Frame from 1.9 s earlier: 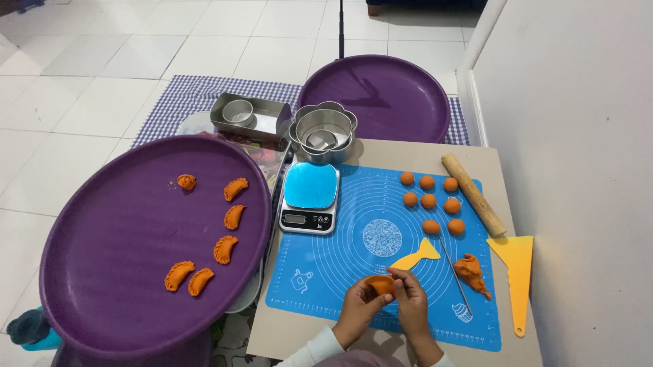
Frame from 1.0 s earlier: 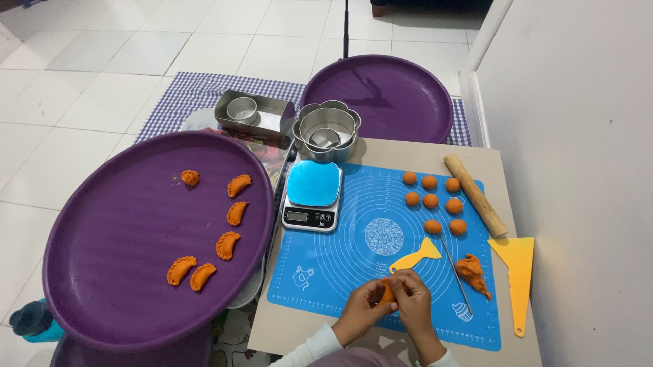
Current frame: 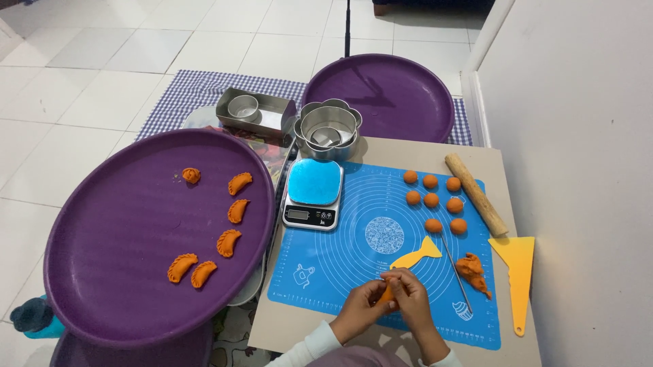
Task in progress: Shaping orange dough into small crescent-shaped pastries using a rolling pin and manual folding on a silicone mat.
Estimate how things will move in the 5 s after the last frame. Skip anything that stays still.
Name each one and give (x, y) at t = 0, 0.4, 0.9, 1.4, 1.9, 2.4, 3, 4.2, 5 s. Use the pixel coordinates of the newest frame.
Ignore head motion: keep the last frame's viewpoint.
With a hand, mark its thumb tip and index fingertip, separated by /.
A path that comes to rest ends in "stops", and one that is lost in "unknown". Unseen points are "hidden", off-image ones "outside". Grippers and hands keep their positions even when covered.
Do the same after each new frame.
orange folded dough pastry: (387, 294) (385, 284) (373, 264) stops
left hand: (392, 305)/(395, 292) (389, 296)/(389, 280) (380, 273)/(379, 258) (381, 273)/(378, 259) (382, 276)/(379, 258) (381, 275)/(376, 258) stops
right hand: (390, 277)/(382, 278) (390, 273)/(385, 260) (380, 258)/(378, 241) (389, 255)/(381, 251) (387, 262)/(388, 264) (389, 265)/(387, 265) (384, 270)/(385, 270) (393, 267)/(390, 266) (389, 268)/(384, 268)

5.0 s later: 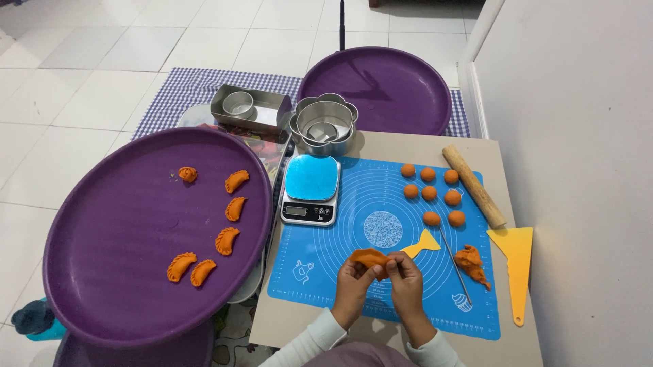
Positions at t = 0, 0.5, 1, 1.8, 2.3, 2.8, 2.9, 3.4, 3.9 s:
orange folded dough pastry: (370, 260) (373, 263) (375, 262) (373, 260) (375, 261) (376, 265) (377, 267) (380, 272) (383, 273)
left hand: (378, 269)/(374, 254) (385, 279)/(379, 257) (382, 275)/(379, 258) (379, 272)/(375, 255) (382, 273)/(377, 257) (386, 279)/(384, 262) (388, 280)/(386, 264) stops

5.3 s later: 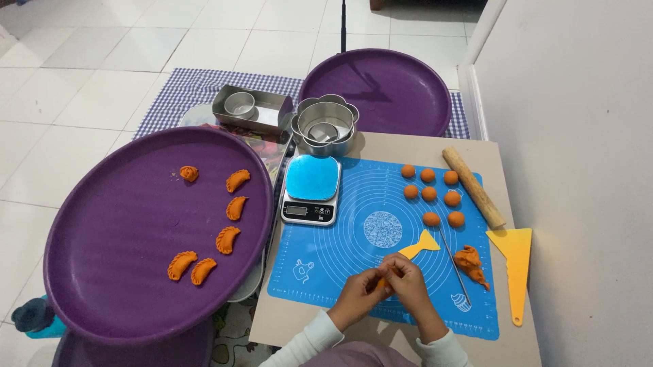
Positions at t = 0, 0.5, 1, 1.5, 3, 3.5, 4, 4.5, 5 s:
orange folded dough pastry: (383, 283) (378, 286) (376, 275) (375, 272) (370, 268) (367, 258) (366, 253) (366, 244) (358, 238)
left hand: (389, 290)/(391, 279) (387, 287)/(387, 287) (383, 288)/(383, 273) (379, 280)/(378, 269) (377, 275)/(377, 263) (373, 271)/(372, 252) (373, 262)/(370, 247) (377, 251)/(370, 240) (365, 243)/(358, 234)
right hand: (380, 268)/(381, 273) (374, 271)/(374, 268) (376, 268)/(376, 265) (376, 267)/(372, 261) (371, 257)/(360, 248) (374, 256)/(375, 256) (378, 252)/(379, 251) (378, 242)/(376, 245) (379, 243)/(373, 238)

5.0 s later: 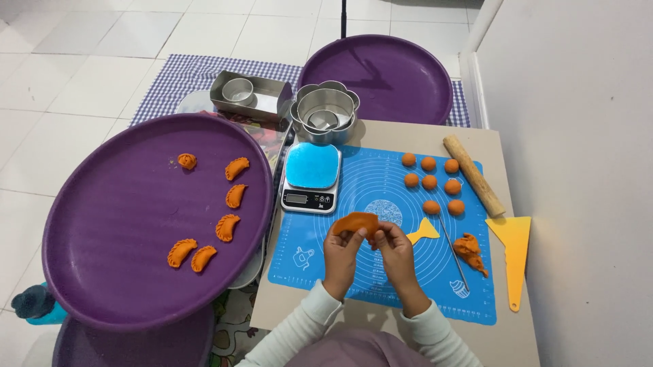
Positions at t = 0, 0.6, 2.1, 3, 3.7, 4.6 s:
orange folded dough pastry: (358, 224) (364, 246) (362, 255) (356, 248) (358, 246) (357, 242)
left hand: (365, 230)/(357, 220) (366, 247)/(367, 244) (362, 257)/(364, 249) (354, 250)/(357, 243) stops
right hand: (379, 230)/(373, 225) (361, 229)/(357, 215) (359, 235)/(356, 235) (350, 228)/(349, 230) (349, 225)/(347, 224) (356, 229)/(352, 224)

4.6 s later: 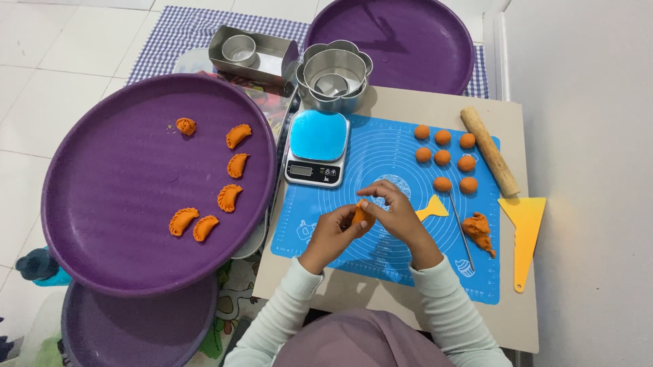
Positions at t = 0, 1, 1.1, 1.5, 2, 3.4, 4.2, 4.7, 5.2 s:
left hand: (365, 223)/(365, 212) (366, 224)/(365, 213) (365, 223)/(364, 211) (364, 220)/(363, 207) (363, 221)/(362, 208) (364, 219)/(362, 204) (363, 216)/(362, 199) stops

